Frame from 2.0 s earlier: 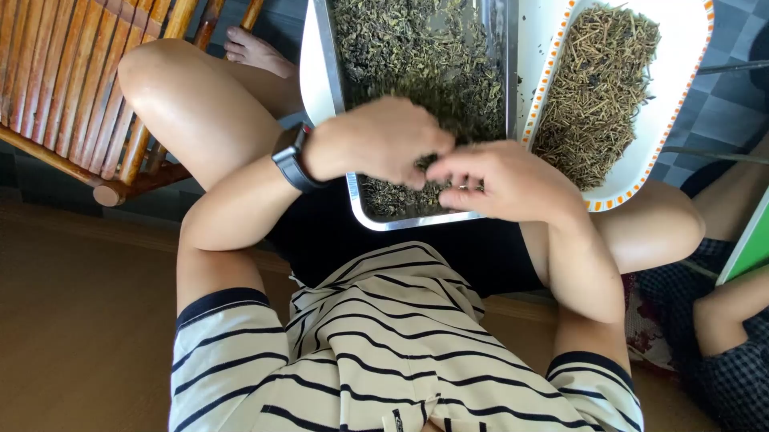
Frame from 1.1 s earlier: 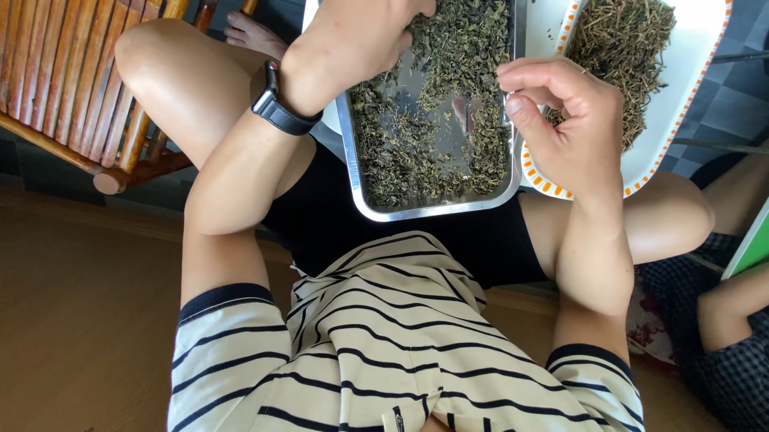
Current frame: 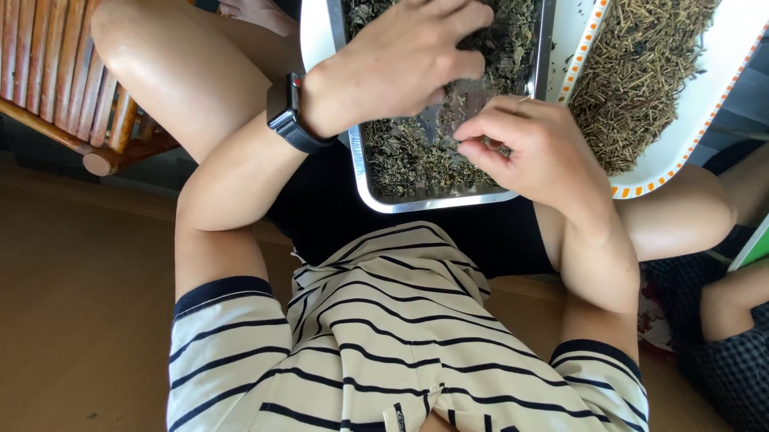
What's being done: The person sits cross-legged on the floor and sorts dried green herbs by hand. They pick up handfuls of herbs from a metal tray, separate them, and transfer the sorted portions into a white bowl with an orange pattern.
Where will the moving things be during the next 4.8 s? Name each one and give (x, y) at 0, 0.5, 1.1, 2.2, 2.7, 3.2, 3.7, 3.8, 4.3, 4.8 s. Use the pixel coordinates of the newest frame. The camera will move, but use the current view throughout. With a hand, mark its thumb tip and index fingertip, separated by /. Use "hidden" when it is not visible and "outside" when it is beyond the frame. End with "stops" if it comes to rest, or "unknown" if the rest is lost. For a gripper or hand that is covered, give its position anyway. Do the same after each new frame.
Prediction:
left hand: (440, 86)/(461, 73) (441, 36)/(435, 53) (446, 82)/(448, 73) (385, 77)/(413, 62) (391, 61)/(411, 50) (384, 44)/(394, 48) (383, 34)/(406, 35) (383, 35)/(401, 37) (399, 22)/(404, 20) (371, 106)/(394, 104)
right hand: (460, 139)/(460, 139) (452, 162)/(466, 167) (436, 174)/(422, 144) (416, 120)/(407, 114) (411, 103)/(392, 104) (412, 99)/(401, 96) (421, 92)/(426, 113) (417, 91)/(423, 103) (508, 92)/(504, 109) (524, 86)/(505, 101)

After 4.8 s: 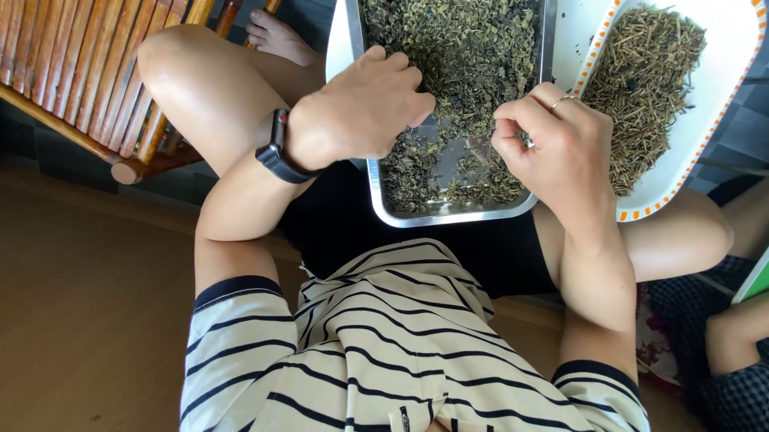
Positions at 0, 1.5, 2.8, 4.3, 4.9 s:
left hand: (383, 126)/(404, 124) (384, 63)/(392, 80) (424, 99)/(415, 106) (397, 46)/(389, 66) (400, 59)/(387, 76)
right hand: (522, 111)/(505, 123) (480, 116)/(476, 127) (468, 121)/(470, 125) (485, 121)/(482, 134) (481, 120)/(494, 142)

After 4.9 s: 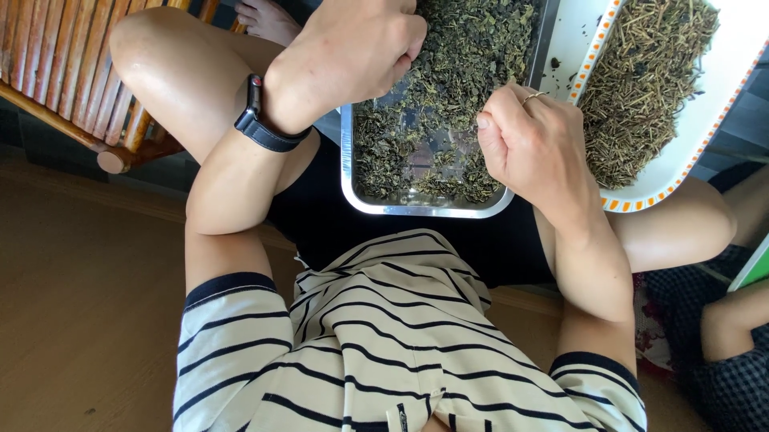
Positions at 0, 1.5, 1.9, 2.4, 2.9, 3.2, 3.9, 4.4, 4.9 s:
left hand: (400, 39)/(386, 58) (488, 98)/(480, 99) (509, 93)/(506, 94) (477, 62)/(478, 71) (446, 116)/(471, 67) (436, 110)/(447, 109) (443, 95)/(451, 97) (474, 94)/(482, 94) (471, 98)/(478, 98)
right hand: (487, 105)/(500, 129) (486, 91)/(491, 98) (521, 86)/(522, 93) (530, 84)/(531, 93) (661, 72)/(659, 79) (679, 84)/(678, 54) (649, 78)/(651, 55) (491, 104)/(505, 99) (482, 98)/(495, 108)

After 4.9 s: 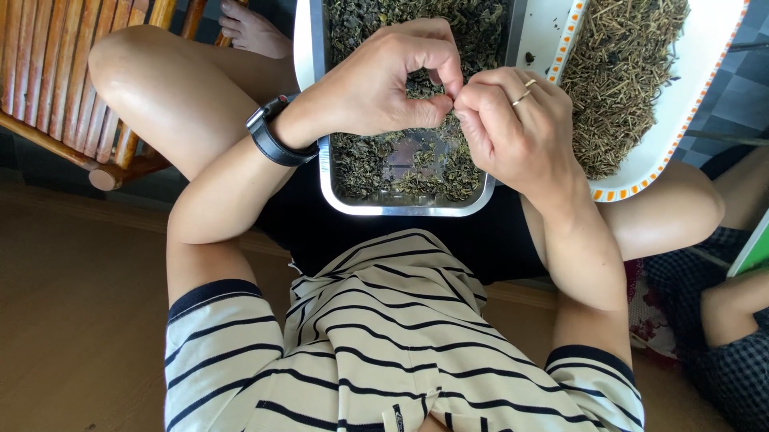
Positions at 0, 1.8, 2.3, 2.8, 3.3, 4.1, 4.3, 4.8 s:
clump of dried green herbs: hidden hidden hidden hidden hidden (420, 94) (422, 119) (428, 103)
left hand: (448, 98)/(454, 98) (438, 61)/(452, 24) (409, 46)/(438, 47) outside (407, 110)/(440, 37) (397, 62)/(411, 47) (386, 161)/(421, 71) (409, 114)/(430, 99)

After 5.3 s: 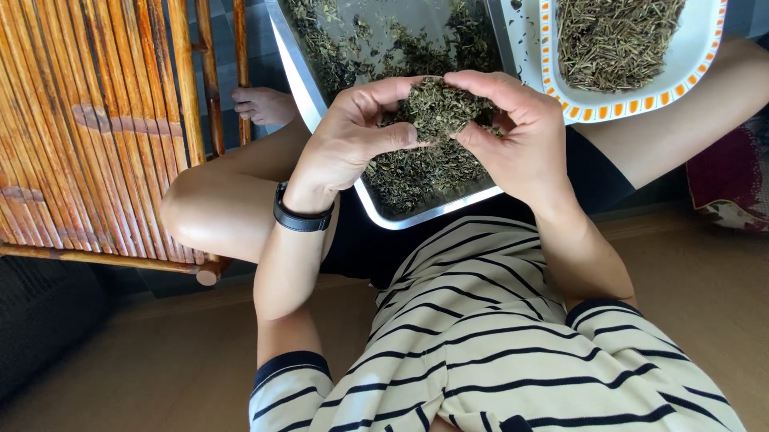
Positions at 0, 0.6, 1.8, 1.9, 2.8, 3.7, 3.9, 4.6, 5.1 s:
left hand: (424, 135)/(438, 87) (427, 114)/(439, 77) (426, 118)/(444, 70) (428, 118)/(446, 71) (415, 99)/(440, 69) (391, 76)/(459, 77) stops
right hand: (446, 121)/(451, 80) (473, 112)/(452, 78) (468, 119)/(471, 90) (465, 121)/(471, 89) (450, 143)/(462, 88) (437, 164)/(445, 95) (431, 170)/(427, 139) (477, 124)/(475, 105) (477, 123)/(477, 110)

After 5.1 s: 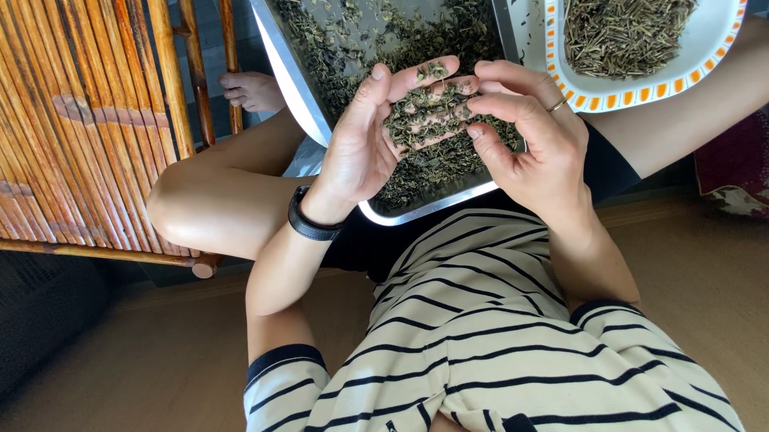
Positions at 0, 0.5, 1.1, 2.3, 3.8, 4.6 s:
left hand: (384, 68)/(455, 62) (386, 71)/(455, 59) (370, 105)/(417, 54) (375, 61)/(435, 61) (370, 63)/(451, 59) (376, 72)/(421, 94)
right hand: (475, 118)/(476, 104) (442, 142)/(442, 95) (440, 176)/(468, 87) (414, 133)/(392, 96) (410, 186)/(421, 104) (396, 139)/(398, 133)

